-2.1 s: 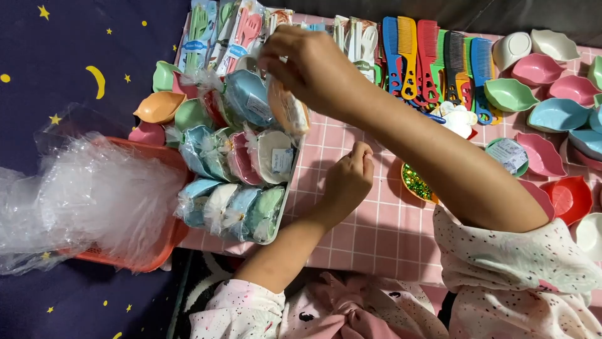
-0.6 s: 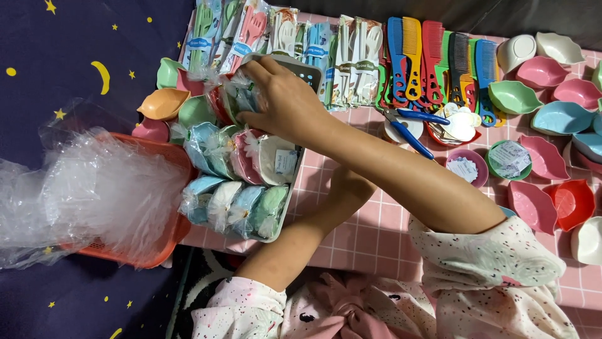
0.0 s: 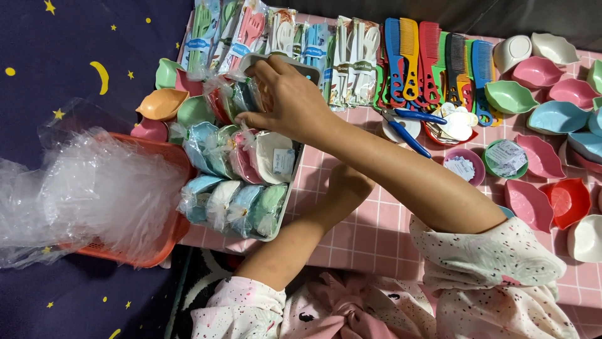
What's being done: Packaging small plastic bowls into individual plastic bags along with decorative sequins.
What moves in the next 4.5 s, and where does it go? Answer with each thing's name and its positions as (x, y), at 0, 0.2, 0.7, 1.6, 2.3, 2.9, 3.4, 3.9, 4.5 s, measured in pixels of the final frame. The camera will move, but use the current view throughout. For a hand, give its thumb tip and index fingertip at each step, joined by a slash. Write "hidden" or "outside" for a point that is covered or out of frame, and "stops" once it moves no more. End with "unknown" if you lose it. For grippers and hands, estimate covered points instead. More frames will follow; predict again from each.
clear plastic bag: hidden hidden hidden hidden hidden (107, 184) (223, 204) (386, 231) (412, 217)
left hand: (365, 170)/(362, 175) (365, 170)/(362, 175) (357, 163)/(362, 176) (415, 209)/(423, 205) (119, 215)/(112, 201) (97, 206)/(104, 203) unknown
right hand: (238, 123)/(255, 74) (242, 119)/(259, 72) (245, 117)/(249, 57) (466, 172)/(475, 156) (485, 166)/(495, 156) (478, 168)/(488, 159) (474, 166)/(484, 156) (488, 162)/(500, 152) (473, 163)/(482, 155)

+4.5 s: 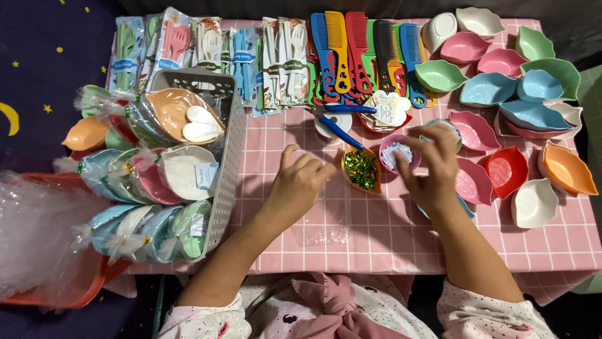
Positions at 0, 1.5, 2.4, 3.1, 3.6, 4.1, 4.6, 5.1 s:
blue leaf-shaped bowl: (540, 87) (540, 87) (540, 87) (543, 86) (526, 78) (370, 137) (332, 182) (329, 195)
left hand: (324, 178)/(329, 175) (319, 178)/(327, 185) (320, 181)/(328, 181) (322, 178)/(330, 179) (320, 179)/(330, 177) (325, 181)/(331, 188) (315, 173)/(321, 179) (323, 177)/(324, 146)
right hand: (396, 149)/(401, 140) (409, 162)/(410, 149) (549, 184)/(557, 191) (559, 102)/(567, 94) (557, 82)/(564, 55) (401, 127)/(404, 104) (345, 164)/(346, 152) (345, 171)/(343, 168)

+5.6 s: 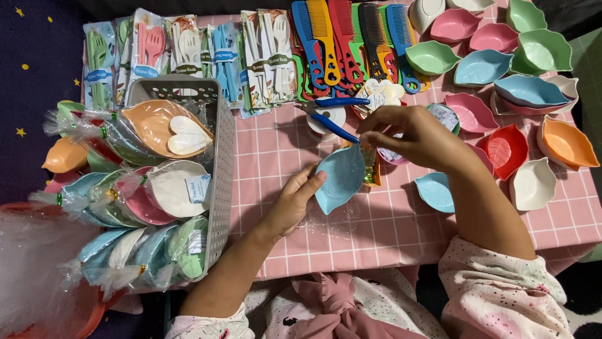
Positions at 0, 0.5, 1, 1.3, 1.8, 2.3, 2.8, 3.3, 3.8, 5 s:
clear plastic bag: (334, 200) (333, 196) (332, 194) (333, 193) (340, 200) (342, 204) (340, 204) (332, 178) (331, 171) (331, 183)
blue leaf-shaped bowl: (340, 178) (336, 174) (336, 174) (337, 175) (345, 183) (348, 187) (346, 191) (333, 173) (331, 174) (331, 188)
small white paper label: hidden hidden hidden (404, 121) (361, 144) (362, 159) (349, 173) (329, 171) (333, 180) (333, 201)
left hand: (324, 172)/(332, 160) (321, 171)/(330, 159) (320, 169)/(329, 159) (314, 167)/(318, 158) (320, 175)/(328, 168) (324, 173)/(332, 169) (333, 173)/(341, 166) (312, 172)/(323, 148) (309, 166)/(325, 147) (317, 172)/(327, 155)
right hand: (365, 140)/(358, 137) (398, 140)/(407, 137) (405, 135)/(408, 135) (422, 121)/(415, 127) (376, 140)/(369, 138) (375, 146)/(365, 149) (362, 163)/(360, 164) (361, 154)/(345, 129) (355, 157)/(355, 152) (348, 147)/(348, 148)

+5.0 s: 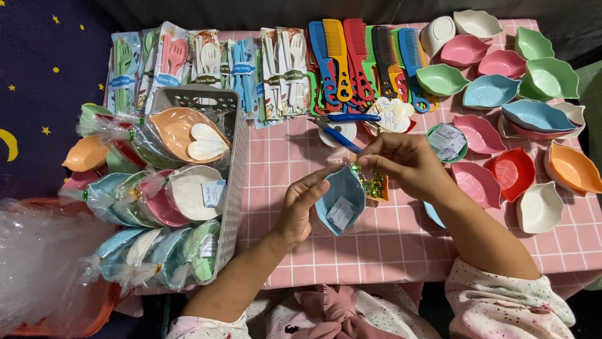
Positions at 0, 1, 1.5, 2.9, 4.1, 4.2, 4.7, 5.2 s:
clear plastic bag: (341, 195) (342, 213) (353, 221) (345, 214) (347, 212) (348, 213) (350, 204) (349, 205)
blue leaf-shaped bowl: (340, 200) (343, 217) (355, 231) (346, 223) (349, 221) (349, 221) (352, 212) (351, 213)
small white paper label: (341, 213) (337, 229) (344, 238) (337, 229) (341, 228) (341, 228) hidden hidden
left hand: (327, 184)/(338, 168) (331, 185)/(352, 184) (350, 208)/(364, 209) (352, 191)/(351, 188) (350, 194)/(351, 195) (351, 197)/(352, 197) (350, 200)/(341, 191) (348, 192)/(346, 191)
right hand: (359, 161)/(359, 162) (366, 174)/(358, 155) (367, 187)/(361, 189) (359, 186)/(356, 182) (359, 195)/(351, 188) (361, 197)/(352, 195) (356, 191)/(351, 187) (353, 192)/(348, 185)

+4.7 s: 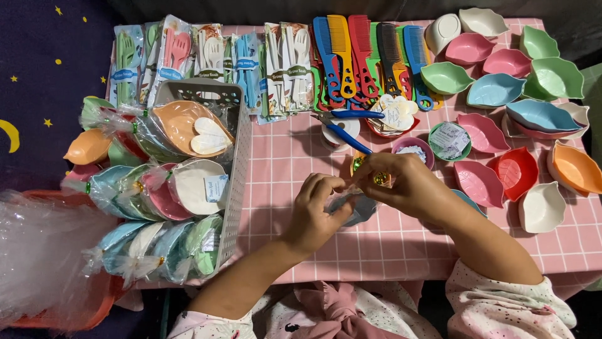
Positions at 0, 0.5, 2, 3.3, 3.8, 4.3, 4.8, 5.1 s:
blue leaf-shaped bowl: (355, 208) (353, 209) (354, 216) (347, 213) (347, 209) (344, 209) (341, 214) (342, 214)
small white paper label: hidden hidden (353, 223) (345, 219) (345, 215) (345, 217) (338, 222) (340, 222)
left hand: (352, 197)/(344, 188) (351, 188)/(349, 188) (346, 191)/(343, 185) (338, 185)/(337, 188) stops
right hand: (358, 188)/(354, 183) (356, 188)/(351, 181) (349, 188)/(338, 183) (350, 188)/(345, 184) (351, 184)/(343, 182) (348, 183)/(341, 181) (346, 182)/(337, 177) (347, 182)/(339, 169)

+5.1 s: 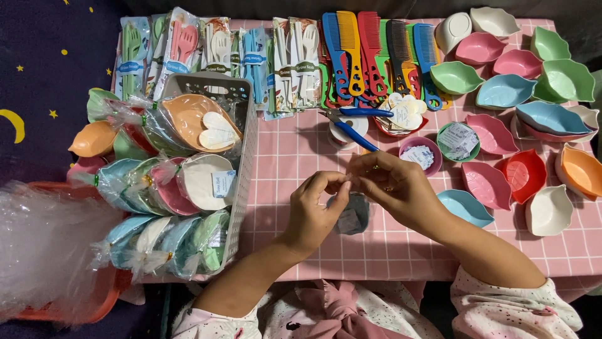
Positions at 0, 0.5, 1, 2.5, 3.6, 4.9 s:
left hand: (348, 184)/(346, 181) (340, 180)/(340, 184) (342, 181)/(342, 181) (359, 197)/(361, 188) (357, 189)/(362, 187) (343, 183)/(343, 184)
right hand: (356, 182)/(348, 168) (355, 184)/(352, 179) (351, 185)/(346, 182) (367, 192)/(362, 192) (368, 193)/(363, 187) (356, 191)/(350, 187)

